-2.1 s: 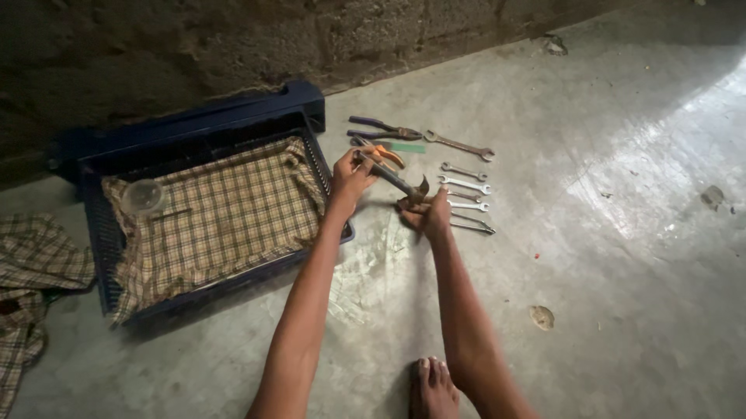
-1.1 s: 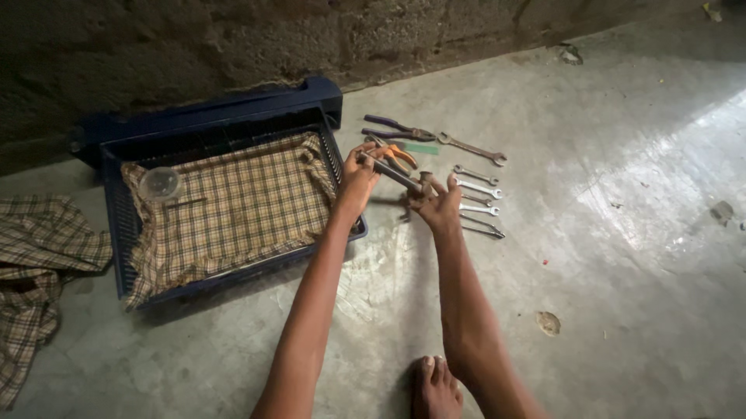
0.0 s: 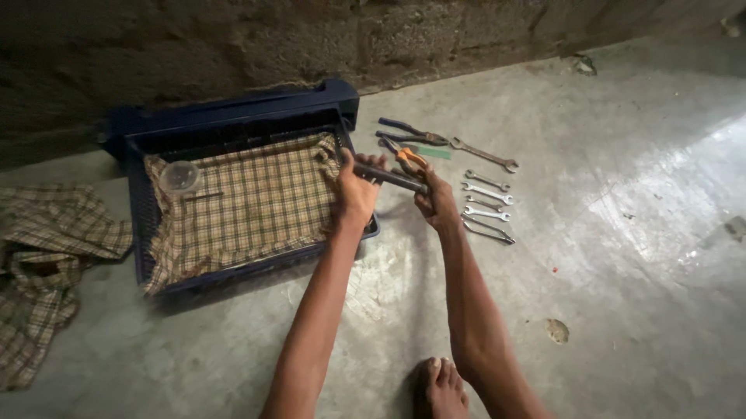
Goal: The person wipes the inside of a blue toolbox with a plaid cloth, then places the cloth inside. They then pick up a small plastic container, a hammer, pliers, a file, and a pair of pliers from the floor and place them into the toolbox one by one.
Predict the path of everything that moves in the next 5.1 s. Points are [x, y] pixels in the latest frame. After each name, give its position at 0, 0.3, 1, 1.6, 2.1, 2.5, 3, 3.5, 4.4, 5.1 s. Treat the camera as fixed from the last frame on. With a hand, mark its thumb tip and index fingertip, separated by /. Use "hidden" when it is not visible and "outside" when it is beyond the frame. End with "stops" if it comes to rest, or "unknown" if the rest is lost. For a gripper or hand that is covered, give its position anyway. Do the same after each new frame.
claw hammer with black handle: [394, 179] [383, 181] [327, 176] [281, 197] [262, 216] [249, 223] [223, 223] [225, 233] stops
left hand: [344, 149]/[360, 158] [334, 152]/[337, 168] [284, 169]/[288, 180] [232, 191]/[240, 197] [213, 215]/[215, 219] [202, 221]/[206, 229] [189, 240]/[183, 227] [173, 243]/[179, 236] [168, 242]/[176, 236] [185, 230]/[186, 232]
right hand: [433, 163]/[415, 168] [424, 155]/[403, 159] [363, 146]/[356, 165] [310, 176]/[307, 182] [289, 193]/[289, 198] [275, 202]/[284, 198] [245, 229]/[251, 198] [254, 238]/[254, 209] [245, 233]/[240, 214] [244, 231]/[235, 212]

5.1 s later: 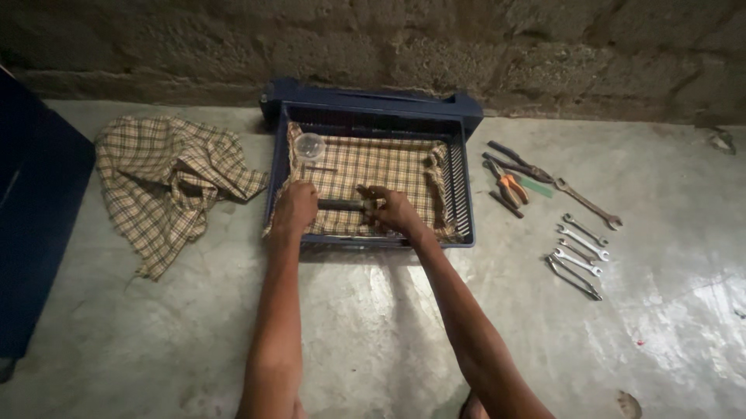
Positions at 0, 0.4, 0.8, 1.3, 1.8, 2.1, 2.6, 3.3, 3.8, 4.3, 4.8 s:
claw hammer with black handle: [337, 205] [333, 208] [320, 210] stops
thin rusty metal file: [506, 204] [506, 204] [506, 204] [506, 204] [506, 204] [515, 211] [518, 204] [528, 194] [518, 176] [480, 158] [419, 146]
left hand: [314, 193]/[313, 196] [321, 185]/[320, 185] [396, 174]/[398, 162] [481, 168]/[477, 148] [508, 201]/[513, 189] [502, 212]/[504, 189] [516, 197]/[521, 191] [531, 186]/[531, 181] [511, 169]/[512, 166] [463, 151]/[463, 148] [399, 145]/[398, 142]
right hand: [365, 208]/[361, 189] [367, 199]/[371, 194] [437, 174]/[442, 157] [533, 191]/[532, 187] [544, 226]/[545, 221] [543, 229]/[541, 219] [538, 222]/[542, 216] [544, 208]/[542, 203] [538, 187]/[538, 183] [499, 164]/[502, 160] [442, 158]/[442, 147]

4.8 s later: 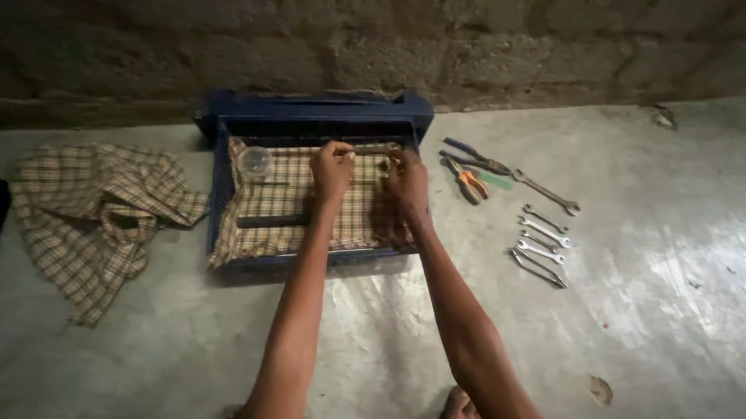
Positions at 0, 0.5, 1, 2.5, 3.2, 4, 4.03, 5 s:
thin rusty metal file: [371, 151] [327, 165] [299, 161] stops
left hand: [350, 153]/[348, 149] [307, 178]/[307, 159] [301, 188]/[283, 161] [300, 196]/[287, 168] [300, 177]/[296, 158] [428, 154]/[435, 136] [432, 154]/[439, 136] [445, 187]/[450, 184]
right hand: [394, 163]/[393, 152] [338, 185]/[343, 167] [311, 185]/[319, 163] [304, 184]/[313, 164] [317, 176]/[321, 152] [433, 151]/[449, 128] [437, 154]/[454, 133] [464, 183]/[465, 197]

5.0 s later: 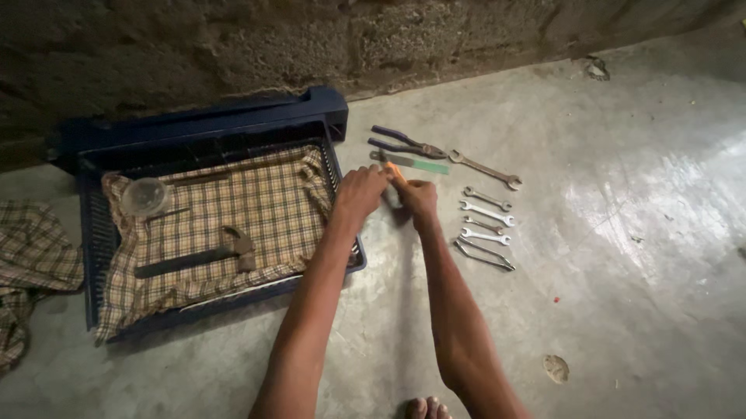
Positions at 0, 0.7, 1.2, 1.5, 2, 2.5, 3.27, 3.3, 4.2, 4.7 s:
orange-handled needle-nose pliers: [394, 173] [389, 165] [381, 159] [361, 152] [308, 153] [241, 197] [209, 215] [208, 215] [181, 222] [180, 232]
left hand: [372, 187]/[378, 183] [388, 166]/[385, 151] [374, 160]/[370, 138] [353, 152]/[350, 133] [291, 152]/[298, 135] [234, 201]/[238, 197] [180, 225]/[176, 214] [182, 226]/[176, 214] [163, 233]/[154, 228] [155, 240]/[146, 238]
right hand: [394, 179]/[399, 193] [381, 184]/[378, 174] [384, 175]/[380, 171] [367, 162]/[360, 156] [305, 164]/[297, 132] [254, 212]/[250, 196] [240, 198]/[239, 180] [242, 198]/[241, 178] [209, 200]/[211, 178] [219, 205]/[219, 187]

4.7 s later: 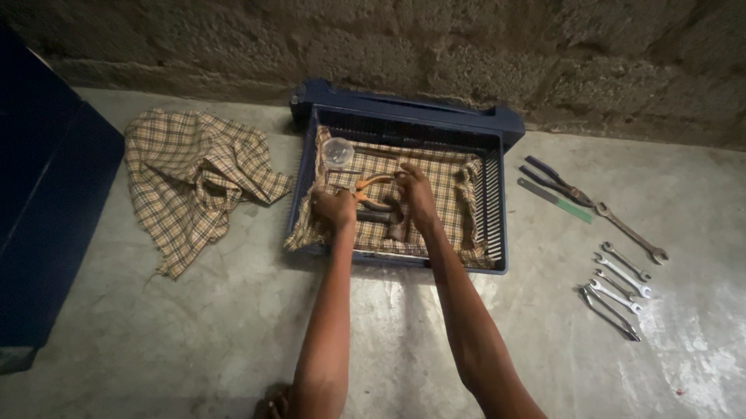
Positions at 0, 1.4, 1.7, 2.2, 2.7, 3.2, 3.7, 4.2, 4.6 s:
left hand: [338, 191]/[331, 187] [421, 193]/[422, 188] [431, 194]/[435, 183] [432, 198]/[435, 190] [435, 197]/[435, 190] [436, 195]/[440, 186] [506, 160]/[515, 142] [547, 190]/[541, 173] [542, 208]/[534, 174]
right hand: [403, 180]/[403, 166] [460, 201]/[461, 195] [449, 201]/[458, 187] [443, 208]/[457, 194] [448, 200]/[458, 196] [450, 197]/[467, 179] [538, 178]/[547, 159] [580, 229]/[601, 211] [571, 236]/[599, 221]

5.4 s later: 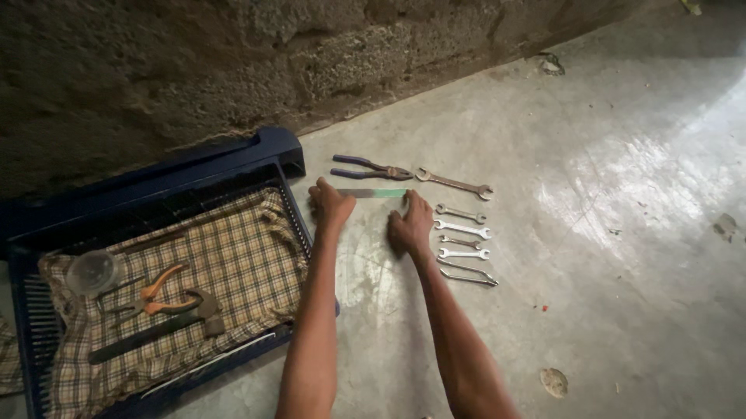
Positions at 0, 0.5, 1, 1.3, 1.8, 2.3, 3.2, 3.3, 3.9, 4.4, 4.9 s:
flat file with green handle: [372, 193] [372, 196] [384, 188] [364, 181] [224, 200] [169, 225] [198, 239] stops
left hand: [349, 198]/[320, 180] [344, 188]/[341, 186] [360, 184]/[361, 179] [334, 183]/[335, 178] [180, 210]/[165, 210] [136, 248]/[123, 237] [170, 286]/[160, 253] [170, 283]/[158, 248] [180, 286]/[172, 252] [173, 283]/[175, 244] [183, 258]/[182, 235]
right hand: [395, 214]/[408, 193] [394, 208]/[412, 190] [398, 202]/[422, 191] [391, 190]/[411, 172] [294, 196]/[291, 179] [223, 232]/[229, 207] [238, 256]/[254, 220] [236, 256]/[256, 220] [236, 258]/[250, 222] [243, 258]/[251, 228] [246, 241]/[232, 210]

